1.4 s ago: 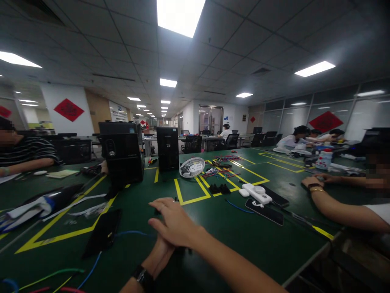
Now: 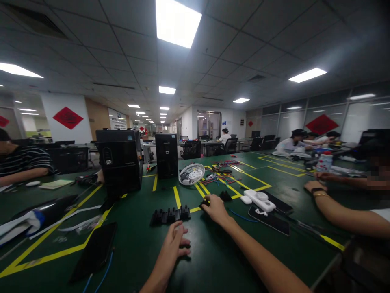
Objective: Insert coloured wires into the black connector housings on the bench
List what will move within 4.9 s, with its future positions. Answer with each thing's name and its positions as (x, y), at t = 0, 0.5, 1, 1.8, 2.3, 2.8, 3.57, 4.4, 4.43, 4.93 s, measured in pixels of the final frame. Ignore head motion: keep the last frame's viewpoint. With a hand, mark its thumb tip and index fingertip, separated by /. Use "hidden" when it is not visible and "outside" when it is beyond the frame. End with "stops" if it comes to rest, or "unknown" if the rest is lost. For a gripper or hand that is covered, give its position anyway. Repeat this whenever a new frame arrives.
black connector housing: (206, 201) (166, 232) (166, 229) (173, 231) (173, 233) hidden hidden (191, 209) stops
blue wire: (243, 217) (251, 220) (174, 225) (175, 226) (174, 234) (176, 230) (95, 291) hidden hidden hidden
left hand: (184, 223)/(183, 221) (166, 221)/(170, 217) (162, 220)/(166, 214) (168, 222)/(173, 216) (169, 223)/(170, 220) unknown
right hand: (202, 207)/(202, 199) (228, 209)/(224, 205) (179, 222)/(176, 225) (176, 226)/(175, 229) (177, 234)/(168, 228) (181, 229)/(175, 225) (124, 236)/(122, 224) unknown

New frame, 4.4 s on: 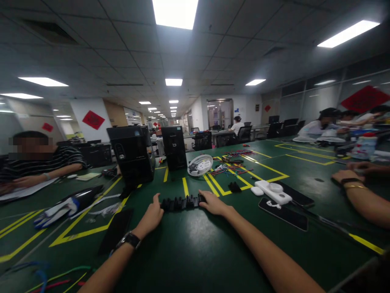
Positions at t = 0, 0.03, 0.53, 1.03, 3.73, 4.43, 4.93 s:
black connector housing: (234, 187) (234, 187) (234, 187) (234, 187) (196, 215) (178, 232) (182, 231)
bunch of coloured wires: (52, 278) (52, 278) (52, 278) outside (262, 242) stops
blue wire: hidden hidden hidden hidden (186, 259) (189, 209) (188, 225)
left hand: (166, 209)/(164, 194) (165, 209)/(163, 194) (39, 263)/(64, 247) outside/(51, 290) (168, 254)/(176, 253) (177, 228)/(177, 207) (178, 237)/(175, 229)

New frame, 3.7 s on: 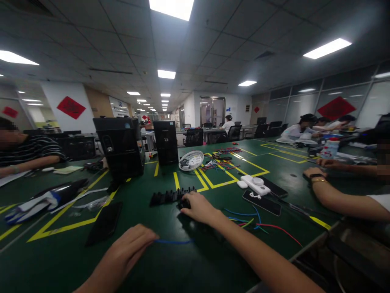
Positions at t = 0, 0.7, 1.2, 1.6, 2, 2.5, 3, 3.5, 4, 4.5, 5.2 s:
black connector housing: (191, 191) (191, 191) (191, 191) (191, 191) (191, 191) (191, 191) (191, 191) (191, 191) (191, 191) (191, 191) (204, 190)
black connector housing: (183, 204) (166, 220) (170, 218) (158, 215) (159, 215) (163, 213) (166, 211) (162, 212) (156, 210) (160, 204) (166, 196)
blue wire: (174, 242) (176, 200) (181, 213) (178, 212) (177, 213) (179, 216) (170, 220) (166, 212) (161, 208) (129, 225) (61, 262)
left hand: (158, 237)/(164, 237) (165, 216)/(166, 197) (166, 224)/(163, 217) (161, 216)/(157, 213) (160, 215)/(157, 213) (163, 213)/(165, 202) (167, 212)/(163, 201) (161, 197)/(168, 194) (154, 199)/(153, 189) unknown
right hand: (184, 208)/(185, 198) (182, 201)/(177, 200) (178, 210)/(174, 214) (174, 216)/(166, 212) (173, 217)/(165, 211) (174, 219)/(163, 213) (173, 222)/(162, 219) (172, 212)/(165, 207) (164, 210)/(163, 208) (115, 196)/(117, 194) (200, 201)/(199, 187)

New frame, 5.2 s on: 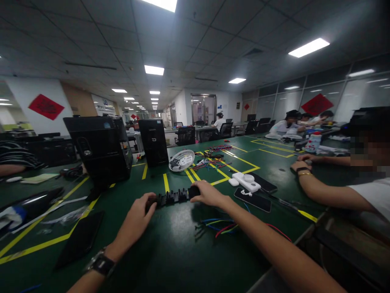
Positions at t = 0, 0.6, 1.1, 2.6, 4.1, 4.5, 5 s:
black connector housing: (183, 195) (190, 188) (197, 185) (197, 185) hidden hidden hidden
black connector housing: (194, 192) (198, 184) (203, 182) (203, 182) hidden hidden hidden
black connector housing: (151, 203) (157, 199) (159, 210) (159, 208) (150, 214) (142, 213) (151, 204)
black connector housing: (161, 200) (170, 196) (182, 190) stops
black connector housing: (172, 198) (180, 192) (192, 186) stops
blue wire: hidden hidden hidden (170, 212) hidden (38, 289) (38, 289)
left hand: (159, 203)/(158, 197) (161, 201)/(158, 192) (167, 215)/(164, 201) (160, 210)/(157, 200) (130, 203)/(141, 202) unknown
right hand: (189, 205)/(188, 189) (198, 189)/(196, 179) (220, 213)/(217, 207) (162, 216)/(161, 222) (128, 208)/(131, 214) (119, 231)/(117, 209) (149, 202)/(148, 192)

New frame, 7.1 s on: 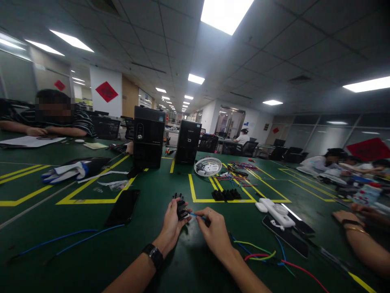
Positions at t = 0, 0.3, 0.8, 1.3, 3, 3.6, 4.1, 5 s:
black connector housing: (182, 210) (182, 210) (183, 207) (191, 208) hidden (194, 199) (188, 200) (188, 200)
black connector housing: (218, 195) (218, 195) (218, 195) (218, 195) (218, 195) (218, 195) (221, 196) (187, 217)
blue wire: (194, 215) (193, 218) (194, 218) (196, 217) (117, 225) stops
left hand: (178, 199)/(182, 198) (179, 199)/(180, 198) (191, 204)/(184, 198) (196, 209)/(188, 200) unknown
right hand: (202, 217)/(196, 215) (198, 221)/(192, 217) (200, 222)/(194, 220) (201, 223)/(195, 219) (163, 214)/(160, 196) (192, 204)/(189, 192) (213, 201)/(210, 197) (227, 212)/(223, 206)

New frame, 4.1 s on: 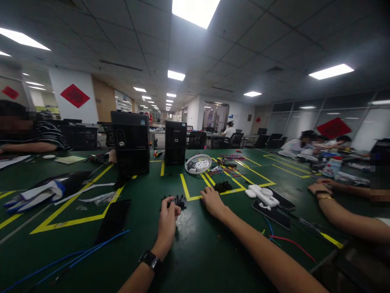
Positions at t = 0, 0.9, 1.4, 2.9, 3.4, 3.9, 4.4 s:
black connector housing: (211, 190) (180, 217) (182, 220) (186, 222) (184, 219) (173, 209) (174, 210)
yellow-green wire: (250, 236) (250, 236) (250, 236) (241, 233) (241, 227) (172, 217) (174, 219)
left hand: (175, 201)/(175, 198) (179, 205)/(185, 204) (182, 207)/(187, 206) (186, 208)/(189, 207) (179, 204)/(185, 205) (160, 201)/(167, 201) (162, 201)/(168, 203)
right hand: (203, 197)/(200, 193) (215, 204)/(212, 199) (269, 242)/(265, 241) (256, 240)/(250, 242) (252, 223)/(244, 225) (187, 214)/(180, 212) (189, 220)/(181, 217)

